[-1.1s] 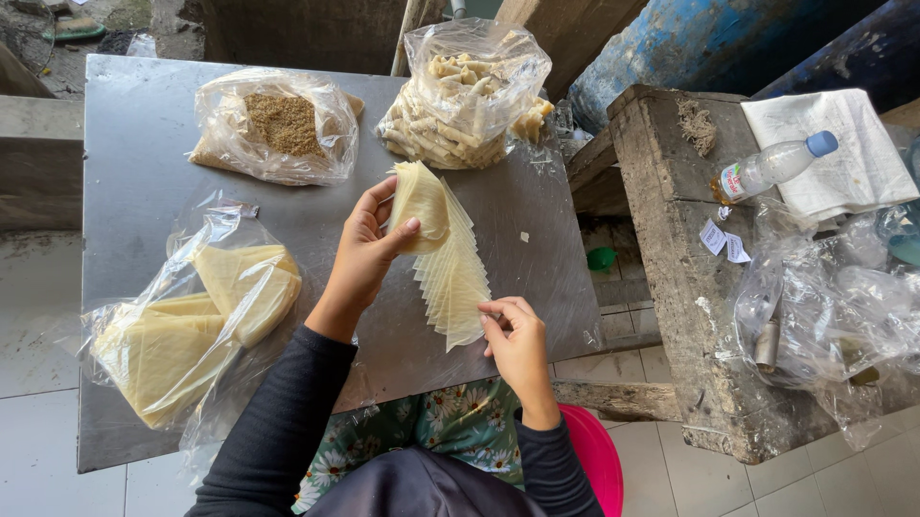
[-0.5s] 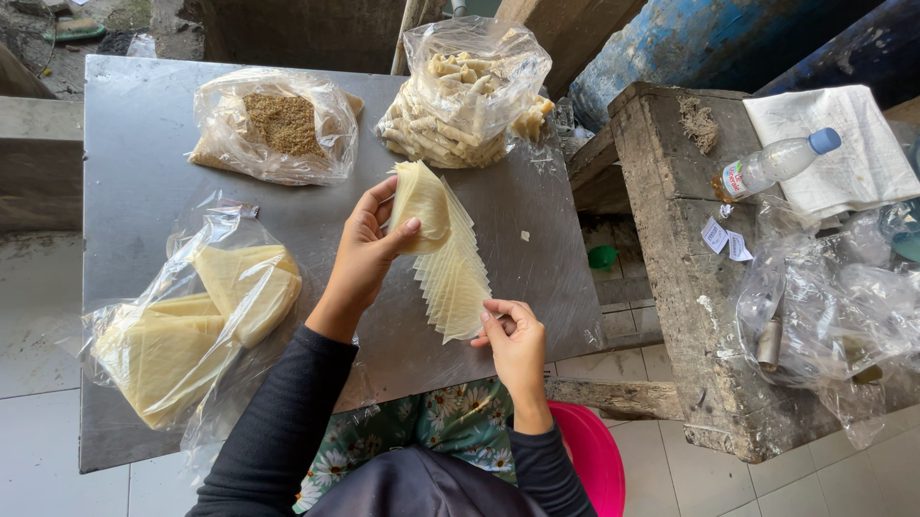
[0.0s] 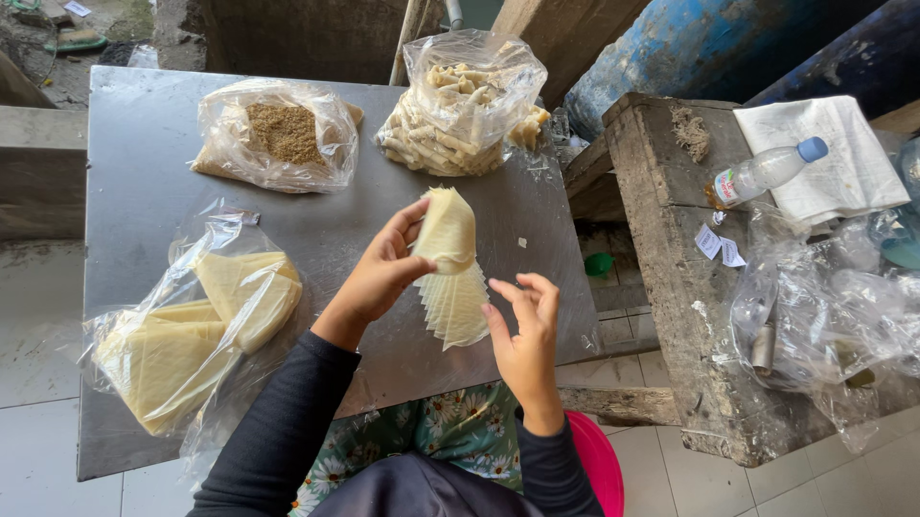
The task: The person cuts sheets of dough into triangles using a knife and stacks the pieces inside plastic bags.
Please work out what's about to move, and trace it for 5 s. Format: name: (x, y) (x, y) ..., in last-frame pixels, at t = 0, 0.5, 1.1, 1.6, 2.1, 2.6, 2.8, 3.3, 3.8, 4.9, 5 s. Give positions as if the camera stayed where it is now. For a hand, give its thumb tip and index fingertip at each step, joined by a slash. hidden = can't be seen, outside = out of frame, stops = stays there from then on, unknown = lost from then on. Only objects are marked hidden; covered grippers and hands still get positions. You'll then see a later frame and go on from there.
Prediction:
stack of triangular dough sheets: (447, 230) (455, 244) (426, 223) (409, 212) (419, 216) (441, 229) (444, 231) (465, 245) stops
thin triangular dough sheet: hidden hidden (502, 244) (471, 313) (472, 322) (471, 322) (471, 323) (466, 331) stops
left hand: (433, 263)/(433, 200) (457, 282)/(451, 217) (424, 234)/(407, 195) (405, 219)/(386, 183) (415, 224)/(398, 186) (433, 237)/(424, 201) (439, 244)/(428, 202) (461, 284)/(456, 212) (463, 288)/(461, 221) stops
right hand: (483, 305)/(491, 282) (467, 270)/(469, 268) (515, 258)/(516, 250) (484, 328)/(475, 314) (481, 338)/(469, 325) (481, 340)/(468, 325) (479, 340)/(466, 325) (475, 284)/(481, 264) (473, 275)/(475, 272) (461, 270)/(466, 267) (471, 269)/(471, 267)

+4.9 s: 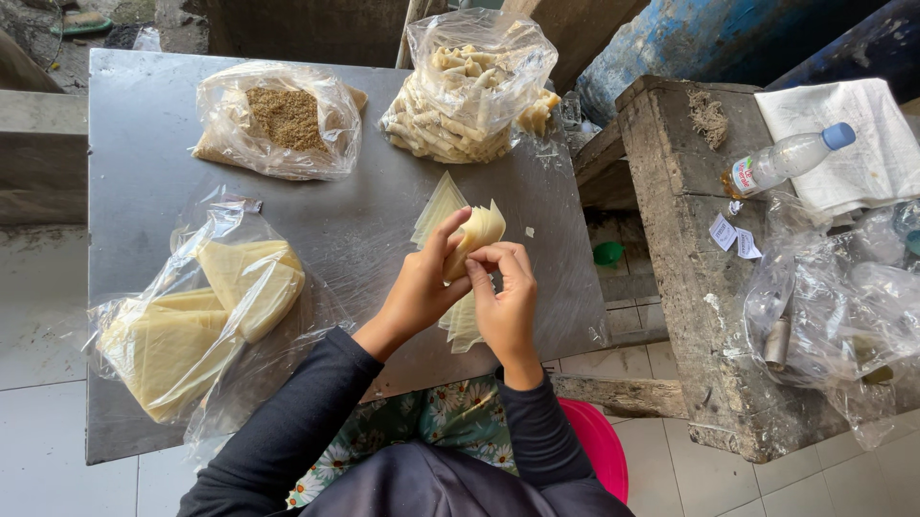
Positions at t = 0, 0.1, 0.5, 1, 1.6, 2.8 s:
stack of triangular dough sheets: (474, 238) (471, 239) (470, 246) (471, 245) (410, 232) (449, 320)
thin triangular dough sheet: hidden hidden hidden (521, 250) (485, 313) (495, 320)
left hand: (477, 273)/(463, 208) (477, 276)/(463, 209) (469, 266)/(458, 208) (467, 250)/(447, 199) (395, 240)/(368, 194) (452, 354)/(424, 290)
right hand: (468, 261)/(474, 257) (478, 260)/(478, 258) (476, 278)/(493, 256) (540, 256)/(540, 253) (492, 327)/(486, 320) (472, 365)/(489, 329)

